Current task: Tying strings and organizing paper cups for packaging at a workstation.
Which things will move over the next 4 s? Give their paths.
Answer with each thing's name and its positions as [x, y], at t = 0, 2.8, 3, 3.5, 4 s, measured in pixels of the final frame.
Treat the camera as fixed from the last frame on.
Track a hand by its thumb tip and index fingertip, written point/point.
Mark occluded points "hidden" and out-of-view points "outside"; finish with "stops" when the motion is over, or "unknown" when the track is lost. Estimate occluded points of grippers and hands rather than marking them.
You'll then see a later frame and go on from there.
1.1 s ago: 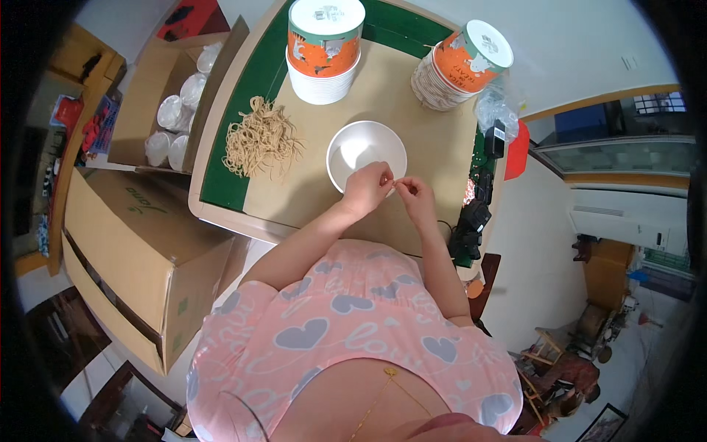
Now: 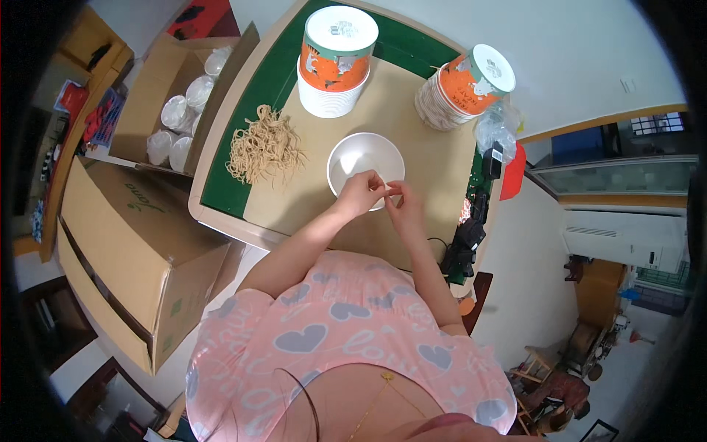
orange printed paper cup: [366, 168] [363, 170] [361, 168] [363, 170] [382, 170]
piece of tan twine: [386, 189] [375, 192] [382, 187] [394, 204] [387, 191]
left hand: [382, 189]/[378, 188] [375, 183]/[368, 184] [378, 186]/[374, 188] [394, 214]/[388, 224] [360, 201]/[364, 204]
right hand: [385, 197]/[390, 186] [381, 197]/[383, 196] [380, 196]/[383, 195] [392, 205]/[395, 200] [420, 187]/[418, 184]

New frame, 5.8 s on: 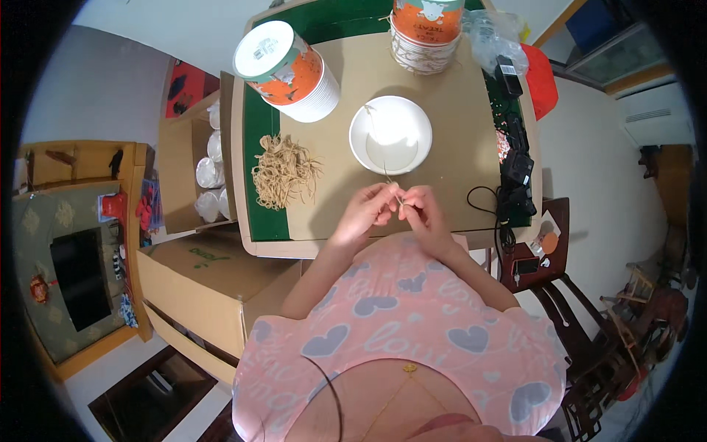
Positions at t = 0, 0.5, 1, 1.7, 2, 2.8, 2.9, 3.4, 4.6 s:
orange printed paper cup: [390, 135] [390, 135] [390, 135] [390, 135] [390, 135] [379, 137] [379, 136] [380, 135] [370, 152]
piece of tan twine: [390, 181] [401, 173] [401, 176] [401, 178] [402, 176] [391, 154] [389, 156] [386, 161] [406, 163]
left hand: [393, 192]/[398, 195] [380, 187]/[388, 206] [391, 202]/[393, 219] [389, 208]/[392, 216] [392, 211]/[389, 210] [380, 159]/[382, 149] [380, 160]/[383, 151] [383, 166]/[388, 158] [403, 168]/[402, 165]
right hand: [407, 206]/[408, 196] [403, 206]/[404, 203] [403, 209]/[405, 206] [400, 210]/[401, 208] [398, 212]/[400, 209] [405, 151]/[409, 150] [405, 153]/[410, 152] [408, 159]/[413, 158] [412, 168]/[413, 158]

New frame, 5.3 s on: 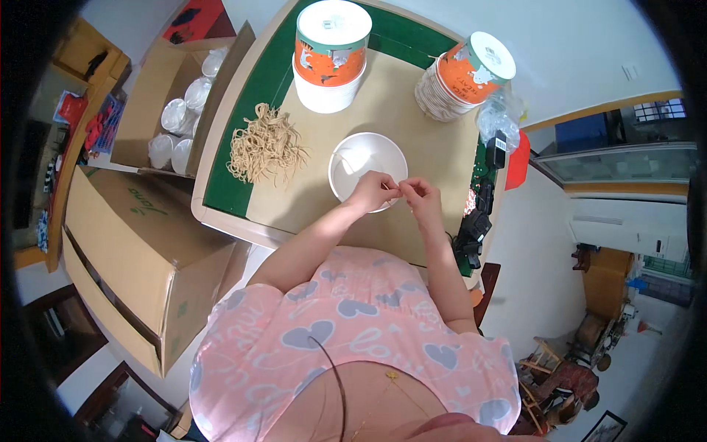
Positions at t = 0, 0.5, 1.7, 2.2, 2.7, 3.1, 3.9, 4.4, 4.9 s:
right hand: [403, 184]/[400, 185] [409, 182]/[409, 192] [404, 186]/[405, 184] [406, 190]/[408, 187] [407, 188]/[409, 187] [408, 191]/[410, 191] [404, 198]/[404, 190] [405, 190]/[407, 189] [405, 190]/[406, 191]

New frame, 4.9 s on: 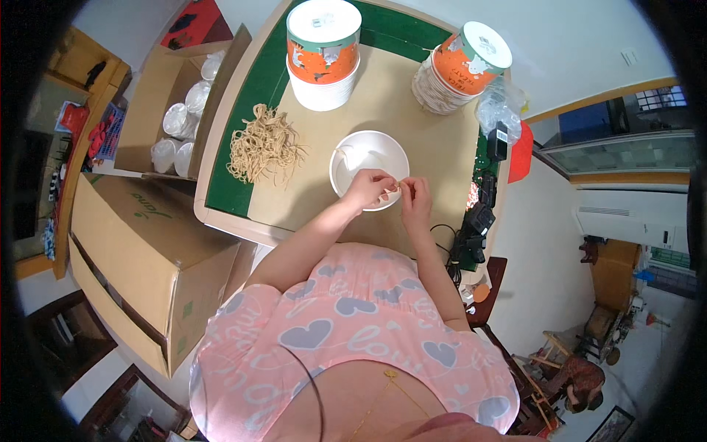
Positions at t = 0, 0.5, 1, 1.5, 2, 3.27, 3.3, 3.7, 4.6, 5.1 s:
orange printed paper cup: [369, 166] [368, 166] [363, 165] [365, 166] [365, 165] [364, 167] [363, 167] [362, 166] [363, 180] [374, 200]
piece of tan twine: [393, 190] [395, 189] [393, 183] [388, 180] [391, 183] [393, 186] [393, 186] [392, 181] [412, 197] [376, 167]
left hand: [394, 182]/[395, 185] [395, 186]/[396, 188] [389, 184]/[389, 183] [380, 179]/[379, 176] [387, 184]/[387, 179] [387, 183]/[387, 185] [388, 184]/[388, 187] [388, 182]/[388, 183] [409, 203]/[405, 210] [338, 165]/[340, 162]

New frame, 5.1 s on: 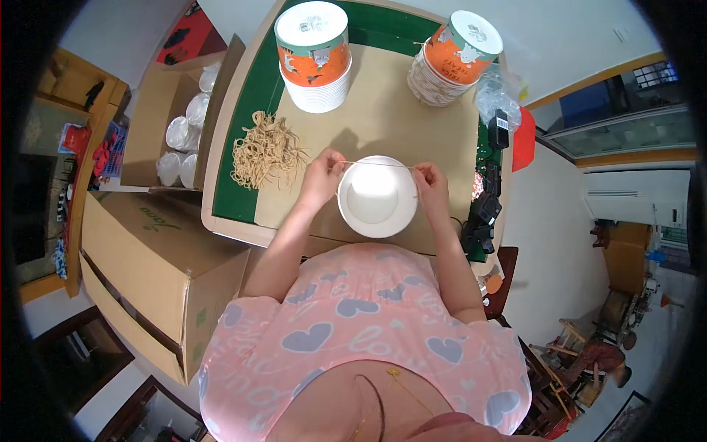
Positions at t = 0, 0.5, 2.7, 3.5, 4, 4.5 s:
orange printed paper cup: [378, 197] [376, 217] [464, 46] stops
orange printed paper cup: [313, 43] [313, 43] [312, 44] [376, 89] [405, 169] [421, 137]
orange printed paper cup: hidden hidden hidden [313, 121] [352, 183] [323, 161]
left hand: [339, 164]/[341, 161] [341, 198]/[341, 207] [398, 165]/[426, 187] [315, 141]/[327, 136] [331, 163]/[340, 176] [335, 193]/[331, 188]
right hand: [415, 172]/[414, 171] [404, 198]/[402, 201] [335, 47]/[331, 36] [440, 115]/[447, 97] [449, 188]/[457, 183] [460, 161]/[451, 151]

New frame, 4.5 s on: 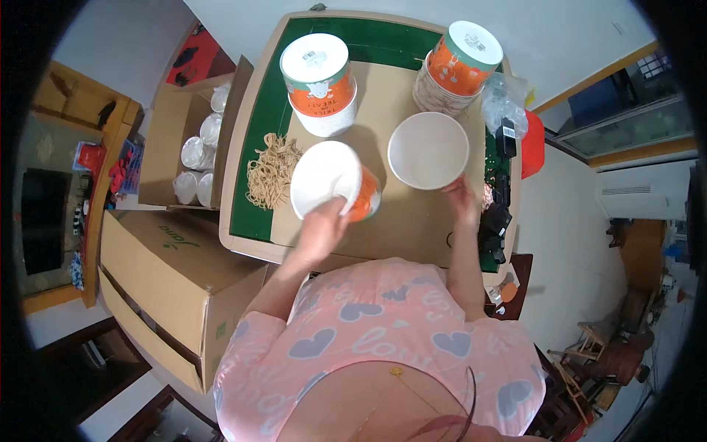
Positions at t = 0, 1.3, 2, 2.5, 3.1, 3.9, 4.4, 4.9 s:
orange printed paper cup: [333, 183] [371, 195] [371, 195] [371, 195] [371, 194] [357, 160] stops
piece of tan twine: hidden [274, 201] [192, 172] [350, 260] [401, 230] [384, 211] [381, 216] [388, 199]
left hand: [345, 214]/[341, 209] [286, 205]/[284, 207] [166, 183]/[162, 180] [355, 268]/[356, 262] [335, 218]/[345, 209] [378, 200]/[371, 218] [377, 214]/[374, 222] [363, 192]/[370, 181]
right hand: [467, 174]/[458, 164] [425, 209]/[425, 212] [417, 216]/[418, 216] [355, 266]/[348, 240] [403, 236]/[404, 236] [389, 216]/[391, 217] [384, 220]/[383, 218] [383, 202]/[386, 201]

